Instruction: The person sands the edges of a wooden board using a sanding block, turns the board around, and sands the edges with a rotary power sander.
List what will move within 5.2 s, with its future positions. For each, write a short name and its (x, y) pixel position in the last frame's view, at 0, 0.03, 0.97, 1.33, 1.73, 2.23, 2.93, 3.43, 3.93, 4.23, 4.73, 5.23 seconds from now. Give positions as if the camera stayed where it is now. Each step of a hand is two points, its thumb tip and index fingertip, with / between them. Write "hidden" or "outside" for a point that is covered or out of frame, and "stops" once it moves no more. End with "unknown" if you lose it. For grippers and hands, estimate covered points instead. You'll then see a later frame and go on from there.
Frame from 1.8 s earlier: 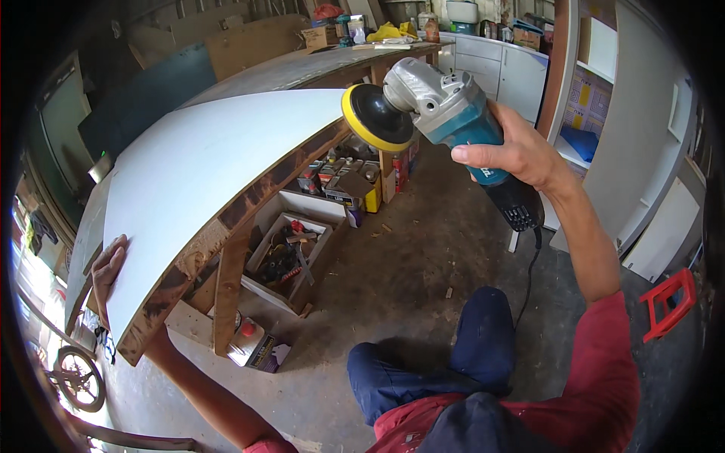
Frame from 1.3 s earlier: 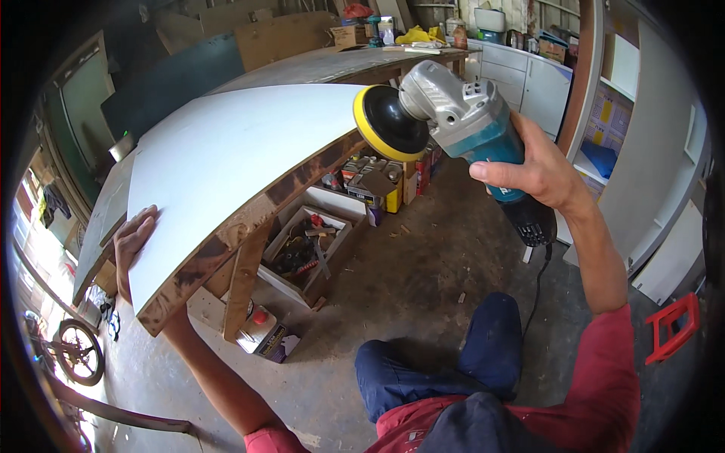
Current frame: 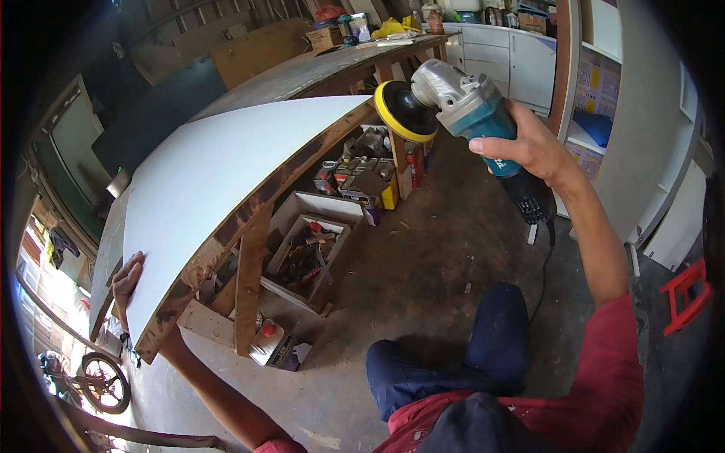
teal rotary power sander with yellow pad: (473, 114) (472, 115) (476, 101) (467, 111) (455, 122) (459, 111) (448, 129) (461, 123) (502, 114) (496, 195) (483, 241) (480, 240)
left hand: (162, 280)/(140, 266) (161, 279)/(140, 266) (158, 284)/(139, 268) (159, 286)/(141, 269) (158, 286)/(140, 268) (156, 285)/(139, 268) (157, 281)/(142, 265) (162, 282)/(143, 265) (157, 281)/(142, 267) (162, 295)/(115, 290) (387, 375)/(375, 356) (333, 369)/(346, 362)
right hand: (477, 143)/(471, 119) (476, 144)/(469, 119) (476, 131)/(475, 114) (466, 141)/(464, 117) (458, 153)/(451, 114) (461, 141)/(457, 111) (449, 165)/(443, 113) (461, 155)/(457, 114) (498, 138)/(497, 129) (492, 208)/(485, 201) (483, 247)/(476, 253) (474, 244)/(466, 254)

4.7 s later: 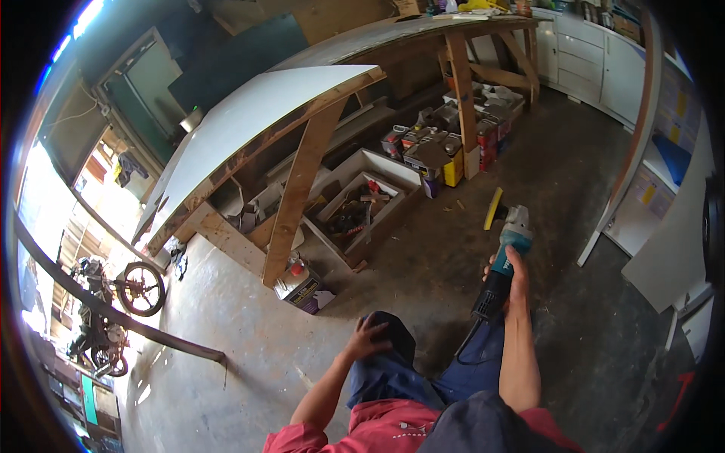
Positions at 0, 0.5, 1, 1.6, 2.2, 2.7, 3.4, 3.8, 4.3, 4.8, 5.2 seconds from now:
teal rotary power sander with yellow pad: (514, 240) (513, 238) (498, 236) (503, 239) (530, 188) (485, 72) (480, 69) (497, 61) (483, 63) (447, 82) (419, 91)
left hand: (388, 344)/(386, 322) (340, 320)/(356, 318) (275, 165)/(269, 118) (344, 124)/(365, 85) (196, 157)/(209, 137) (210, 142)/(224, 130) stops
right hand: (511, 246)/(504, 251) (504, 241)/(496, 249) (497, 240)/(490, 250) (497, 247)/(492, 253) (512, 211)/(520, 192) (467, 103)/(499, 89) (465, 99)/(497, 80) (485, 91)/(515, 75) (467, 92)/(500, 76) (428, 113)/(461, 83) (395, 131)/(433, 78)

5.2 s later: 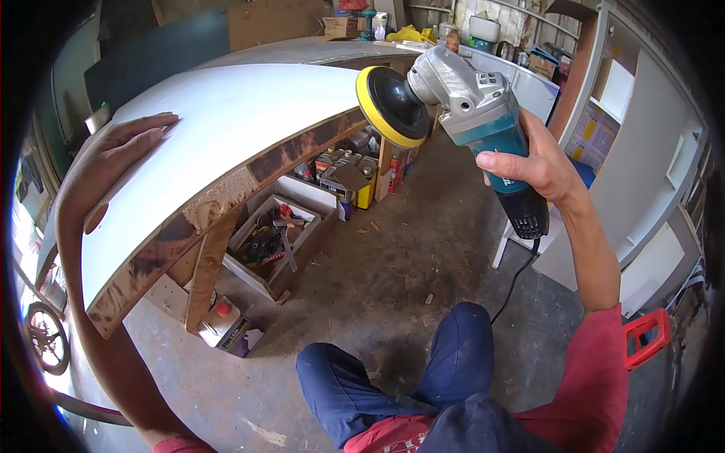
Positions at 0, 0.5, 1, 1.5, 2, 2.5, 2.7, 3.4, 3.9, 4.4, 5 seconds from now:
teal rotary power sander with yellow pad: (485, 127) (501, 128) (490, 150) (480, 149) (480, 161) (494, 144) (477, 159) (524, 138) (467, 229) stops
left hand: (160, 129)/(170, 120) (161, 128)/(172, 119) (161, 129)/(172, 122) (162, 128)/(176, 121) (163, 129)/(177, 122) (164, 127)/(177, 120) (164, 128)/(176, 121) (161, 133)/(173, 123) (245, 146)/(251, 115) (350, 100)/(346, 80) (388, 85)/(380, 75)
right hand: (487, 160)/(473, 114) (500, 157)/(493, 130) (490, 191)/(476, 130) (481, 194)/(470, 123) (483, 207)/(469, 141) (494, 179)/(485, 140) (480, 206)/(465, 146) (518, 162)/(506, 160) (463, 234)/(453, 238) (455, 237)/(444, 242) (461, 236)/(449, 243)

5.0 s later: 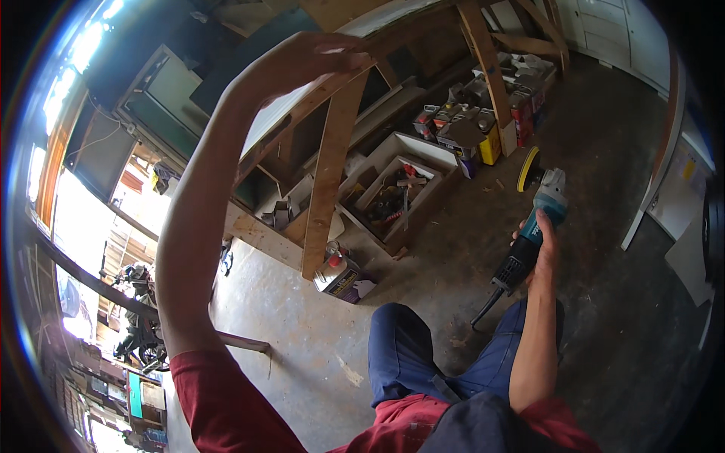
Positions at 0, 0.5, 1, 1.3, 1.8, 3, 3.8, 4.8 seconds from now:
teal rotary power sander with yellow pad: (549, 204) (555, 203) (559, 204) (551, 203) (548, 204) (420, 86) (415, 98) (436, 87)
left hand: (357, 62)/(364, 48) (236, 218)/(235, 169) (306, 168)/(299, 107) (344, 125)/(344, 72) (165, 204)/(181, 158) (217, 162)/(232, 147) stops
right hand: (542, 209)/(534, 215) (546, 208)/(536, 214) (551, 209)/(542, 215) (543, 209)/(534, 217) (538, 217)/(540, 214) (387, 144)/(459, 90) (386, 152)/(443, 93) (411, 138)/(461, 83)

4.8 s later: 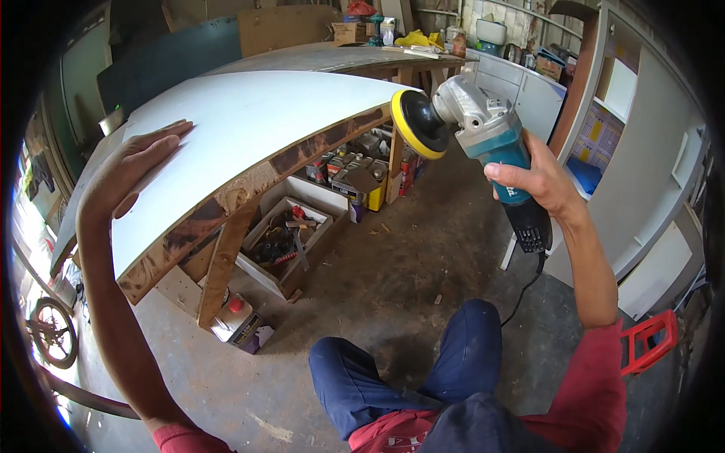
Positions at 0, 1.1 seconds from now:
teal rotary power sander with yellow pad: (493, 140) (497, 120)
right hand: (491, 167)/(488, 140) (494, 144)/(492, 132)

